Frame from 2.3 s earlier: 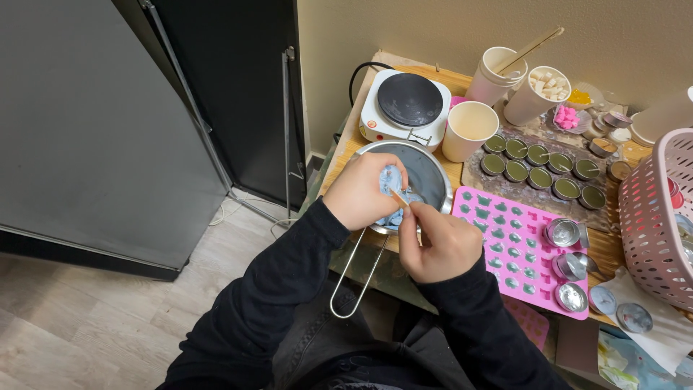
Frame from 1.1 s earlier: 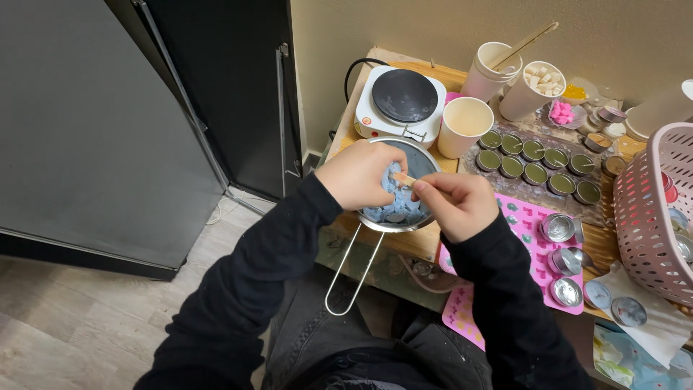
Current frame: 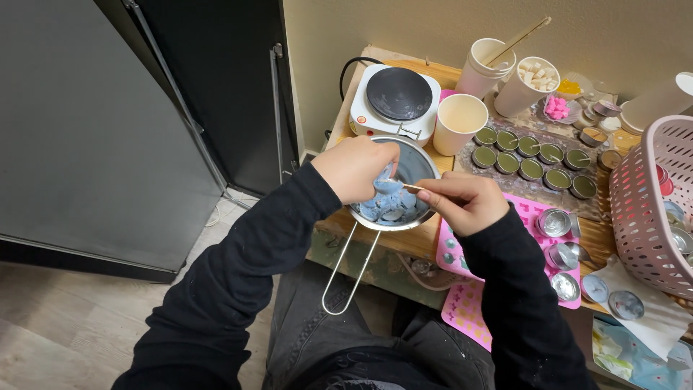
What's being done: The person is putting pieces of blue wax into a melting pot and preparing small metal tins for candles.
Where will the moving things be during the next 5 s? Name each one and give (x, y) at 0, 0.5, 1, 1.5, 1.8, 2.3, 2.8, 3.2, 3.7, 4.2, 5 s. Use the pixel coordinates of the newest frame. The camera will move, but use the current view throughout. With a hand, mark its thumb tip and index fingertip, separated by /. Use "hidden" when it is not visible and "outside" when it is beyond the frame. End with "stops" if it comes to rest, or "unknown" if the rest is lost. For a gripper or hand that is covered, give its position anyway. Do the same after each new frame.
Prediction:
wooden stick: (413, 187) (409, 183) (399, 191) (394, 188) (391, 186) (397, 189) (402, 186) (406, 183) (411, 181) (412, 173) (413, 186)
small metal tealight tin: (384, 172) (386, 173) (394, 174) (388, 177) (391, 174) (394, 178) (398, 186) (392, 179) (384, 168) (393, 174) (393, 187)
left hand: (373, 182)/(387, 169) (384, 189)/(390, 170) (399, 191)/(398, 179) (384, 187)/(379, 175) (395, 189)/(398, 173) (404, 194)/(407, 180) (391, 196)/(392, 181) (389, 185)/(385, 178) (396, 187)/(394, 165) (406, 196)/(409, 172) (397, 209)/(409, 189)
right hand: (423, 197)/(417, 188) (430, 198)/(427, 182) (405, 203)/(406, 191) (395, 206)/(393, 188) (403, 204)/(401, 189) (412, 210)/(413, 193) (400, 226)/(396, 197) (402, 207)/(400, 181) (429, 194)/(423, 183) (431, 193)/(434, 179) (452, 203)/(432, 185)

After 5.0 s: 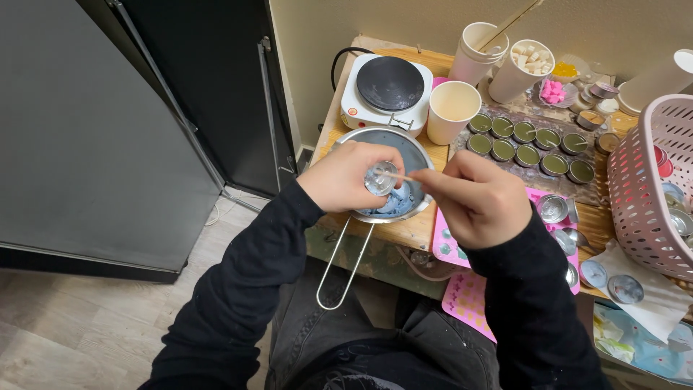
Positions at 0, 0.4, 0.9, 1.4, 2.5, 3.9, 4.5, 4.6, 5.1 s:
wooden stick: (398, 177) (394, 175) (397, 181) (399, 167) (385, 186) (401, 188) (406, 172) (395, 176) (360, 182)
small metal tealight tin: (380, 179) (381, 180) (382, 175) (380, 175) (389, 173) (390, 166) (362, 167) (350, 165) (327, 181)
left hand: (384, 200)/(396, 180) (382, 198)/(398, 179) (380, 193)/(395, 174) (382, 192)/(398, 171) (375, 179)/(396, 168) (378, 168)/(386, 158) (378, 185)/(374, 165) (370, 183)/(364, 164) (356, 194)/(346, 175)
right hand: (439, 191)/(417, 174) (440, 193)/(418, 175) (428, 197)/(410, 181) (436, 188)/(421, 168) (423, 205)/(401, 187) (434, 200)/(416, 188) (436, 188)/(422, 173) (422, 192)/(410, 179) (379, 189)/(369, 178)

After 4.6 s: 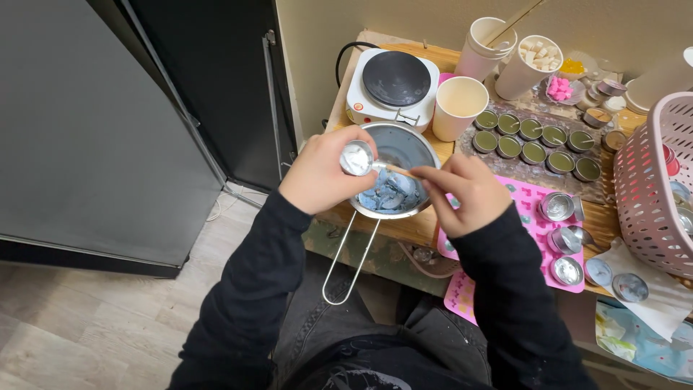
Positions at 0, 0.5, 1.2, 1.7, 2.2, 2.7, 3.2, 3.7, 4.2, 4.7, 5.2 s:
wooden stick: (401, 171) (365, 177) (390, 163) (437, 191) (634, 234) (689, 295) (639, 278) outside (568, 230) (469, 175) (398, 191)
small metal tealight tin: (356, 158) (335, 174) (336, 182) (358, 199) (527, 287) (576, 267) (572, 265) stops
small metal tealight tin: (598, 272) (598, 272) (598, 272) (598, 272) (598, 272) (598, 272) (594, 268) (613, 261) (440, 214) (369, 177) (369, 167)
left hand: (375, 177)/(370, 158) (362, 188)/(352, 169) (361, 195)/(353, 176) (379, 209)/(375, 191) (547, 324)/(547, 263) (582, 288)/(596, 247) (572, 287)/(594, 240) (575, 301)/(596, 222) (419, 248)/(440, 177) (384, 215)/(382, 159) (387, 191)/(385, 158)
right hand: (428, 187)/(416, 174) (384, 184)/(374, 173) (417, 179)/(401, 167) (470, 202)/(465, 195) (647, 253)/(609, 267) (637, 295)/(646, 301) (573, 278)/(619, 279) (578, 275)/(661, 290) (436, 237)/(511, 224) (402, 218)/(444, 196) (421, 210)/(416, 208)

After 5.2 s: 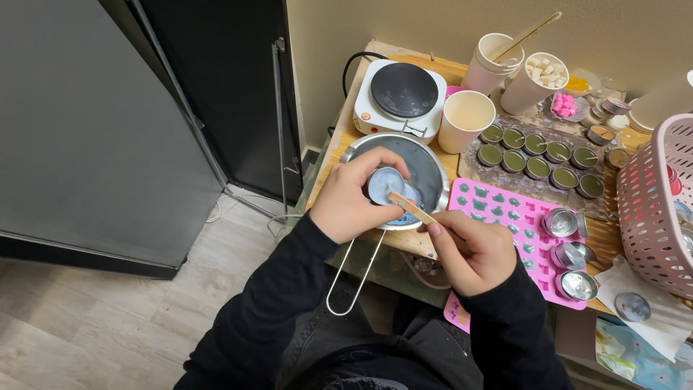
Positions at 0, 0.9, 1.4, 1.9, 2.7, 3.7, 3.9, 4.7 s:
wooden stick: (412, 208) (407, 207) (402, 204) (399, 200) (398, 186) (411, 193) (411, 195) (417, 188)
left hand: (401, 208)/(400, 176) (398, 205)/(403, 188) (395, 205)/(402, 188) (395, 199)/(398, 183) (399, 188)/(398, 173) (400, 201)/(391, 167) (399, 201)/(389, 171) (404, 206)/(402, 184)
right hand: (435, 228)/(429, 225) (427, 230)/(424, 220) (415, 221)/(413, 214) (411, 215)/(410, 208) (403, 197)/(407, 201) (418, 201)/(418, 204) (422, 205)/(419, 211) (424, 202)/(424, 194)

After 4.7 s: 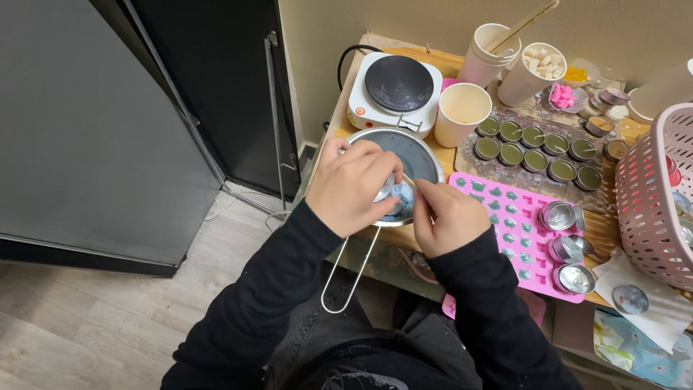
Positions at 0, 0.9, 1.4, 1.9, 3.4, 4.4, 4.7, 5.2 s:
wooden stick: (409, 182) (424, 176) (412, 184) (395, 192) (403, 210) stops
small metal tealight tin: (383, 186) (364, 170) (385, 182) (389, 193) (390, 201) (391, 201) (390, 199) (398, 193)
left hand: (396, 200)/(394, 179) (388, 193)/(375, 163) (411, 203)/(405, 177) (408, 215)/(406, 191) (394, 217)/(404, 197) (397, 211)/(401, 193) (394, 207)/(399, 187) (388, 204)/(399, 189)
right hand: (417, 196)/(417, 188) (444, 192)/(443, 189) (431, 202)/(428, 181) (424, 215)/(416, 193) (444, 224)/(424, 205) (449, 223)/(429, 202) (448, 224)/(429, 205) (432, 216)/(424, 213)

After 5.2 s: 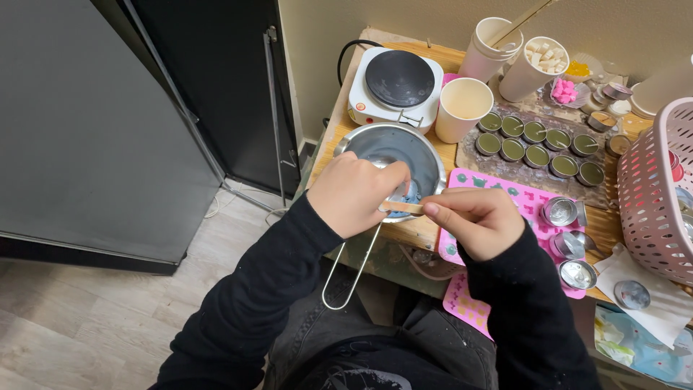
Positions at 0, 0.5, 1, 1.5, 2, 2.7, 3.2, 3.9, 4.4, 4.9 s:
wooden stick: (403, 207) (406, 178) (376, 178) (379, 182) (394, 175) (531, 266) (604, 257) (675, 286) outside (560, 238)
small metal tealight tin: (397, 190) (327, 173) (317, 189) (321, 192) (329, 209) (518, 269) (584, 266) stops
small metal tealight tin: (631, 295) (631, 295) (631, 295) (631, 295) (631, 295) (631, 295) (631, 295) (631, 295) (623, 276) (452, 222)
left hand: (388, 200)/(398, 185) (343, 177)/(338, 159) (342, 191)/(332, 176) (349, 193)/(338, 179) (361, 209)/(349, 191) (516, 286)/(522, 248) (537, 307)/(540, 257) (536, 305)/(539, 263) (548, 312)/(557, 268) (436, 243)/(439, 197)
right hand: (431, 213)/(424, 209) (430, 191)/(420, 181) (391, 189)/(388, 179) (398, 195)/(390, 182) (419, 183)/(417, 180) (514, 273)/(511, 266) (591, 266)/(602, 276) (606, 292)/(665, 298) (603, 279)/(663, 292) (445, 242)/(508, 232)

